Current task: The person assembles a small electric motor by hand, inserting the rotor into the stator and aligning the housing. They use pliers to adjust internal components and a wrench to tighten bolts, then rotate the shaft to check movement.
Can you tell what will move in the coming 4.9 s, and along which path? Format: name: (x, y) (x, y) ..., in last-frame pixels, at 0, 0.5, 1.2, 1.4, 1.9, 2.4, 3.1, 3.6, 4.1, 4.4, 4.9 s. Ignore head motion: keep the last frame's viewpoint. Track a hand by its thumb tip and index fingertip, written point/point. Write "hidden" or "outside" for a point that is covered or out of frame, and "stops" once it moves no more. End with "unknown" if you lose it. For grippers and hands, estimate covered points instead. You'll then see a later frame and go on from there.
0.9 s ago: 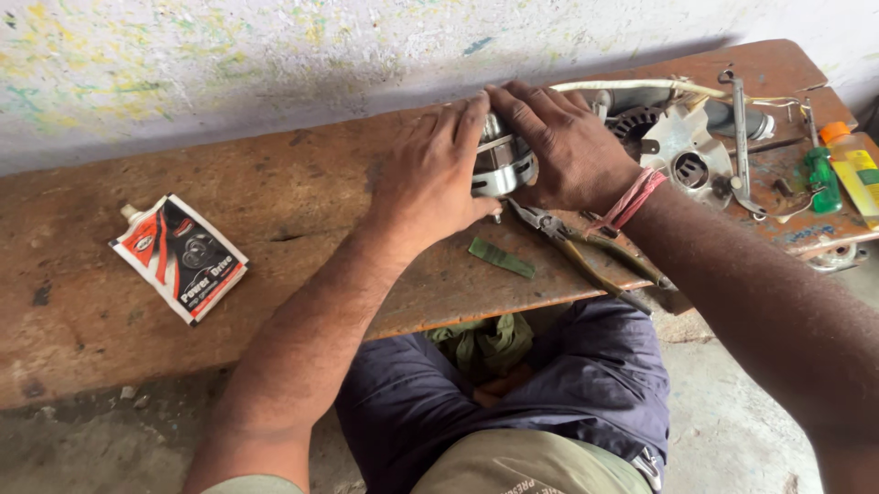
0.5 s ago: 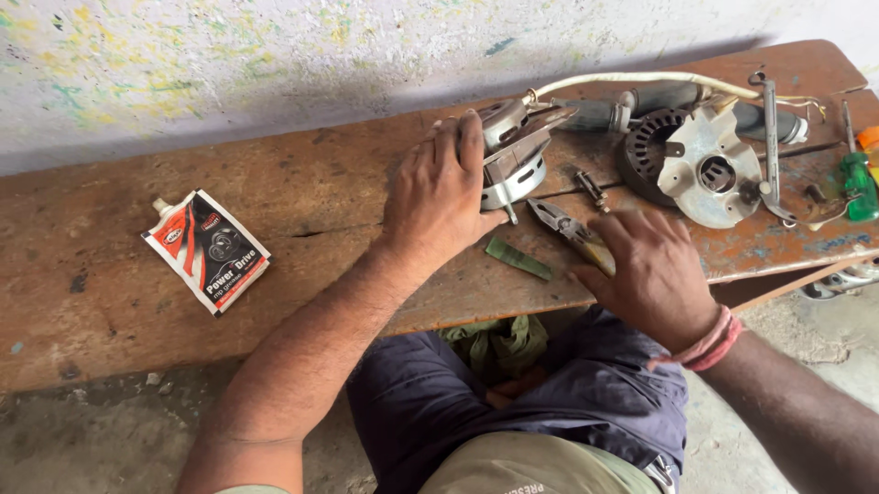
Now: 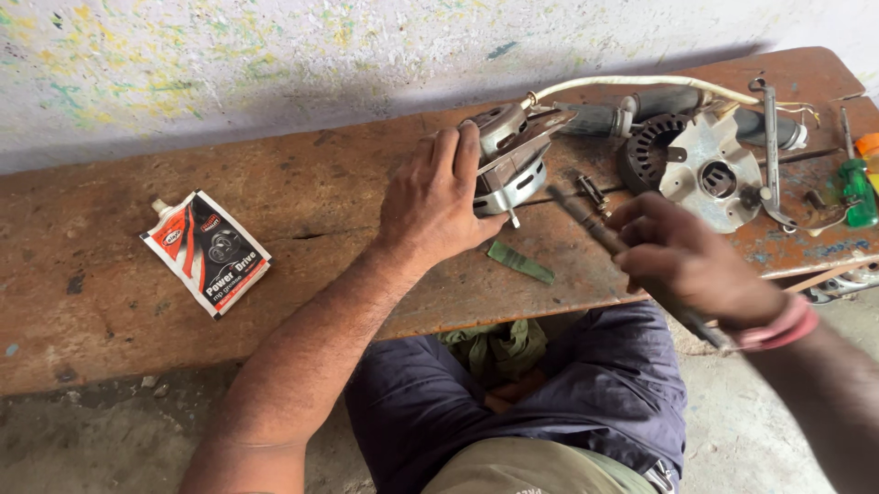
small silver electric motor with white cable: (505, 161) (505, 157) (503, 162) (502, 160) (503, 165) (461, 116) (470, 126) (451, 119) (468, 142) stops
combination pliers: (604, 236) (587, 23) (534, 112) (532, 47) (528, 128) (578, 147) (546, 143) (576, 226) (558, 222) (564, 234) (579, 262)
left hand: (501, 215)/(468, 129) (498, 207)/(469, 126) (499, 207)/(469, 132) (496, 212)/(466, 134) (499, 209)/(466, 137) (479, 155)/(423, 116) (492, 169)/(438, 121) (449, 154)/(411, 109) (490, 190)/(424, 119) (492, 195)/(416, 136) (498, 196)/(420, 129)
right hand: (619, 262)/(612, 228) (645, 72)/(626, 46) (549, 156)/(524, 106) (531, 104)/(516, 17) (554, 178)/(520, 115) (573, 211)/(590, 131) (565, 167)/(535, 129) (593, 271)/(586, 216) (576, 267)/(569, 226) (535, 188)/(554, 146) (514, 146)/(540, 156)

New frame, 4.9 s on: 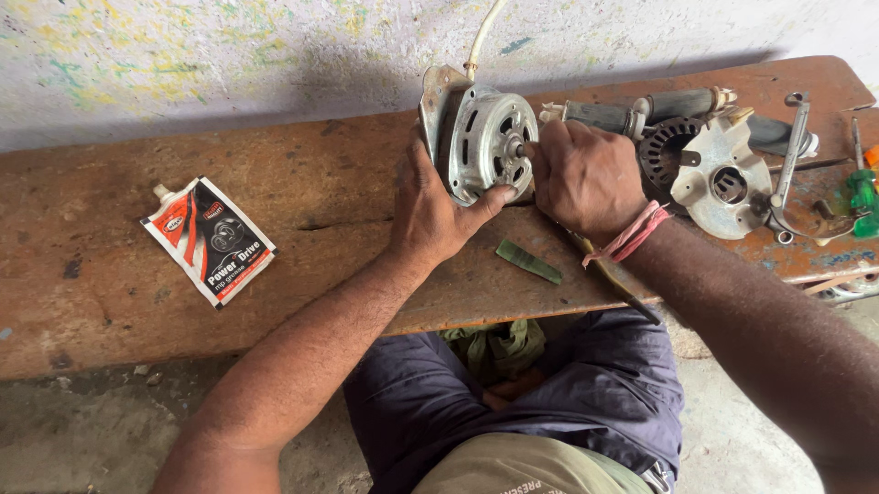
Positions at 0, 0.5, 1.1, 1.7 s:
combination pliers: (604, 270) (604, 270) (588, 243) (565, 232)
left hand: (508, 194)/(432, 124) (503, 181)/(438, 131) (495, 171)/(444, 118) (488, 174)/(443, 129)
right hand: (528, 144)/(554, 156) (538, 160)/(567, 182) (603, 270)/(625, 224) (587, 255)/(573, 188)

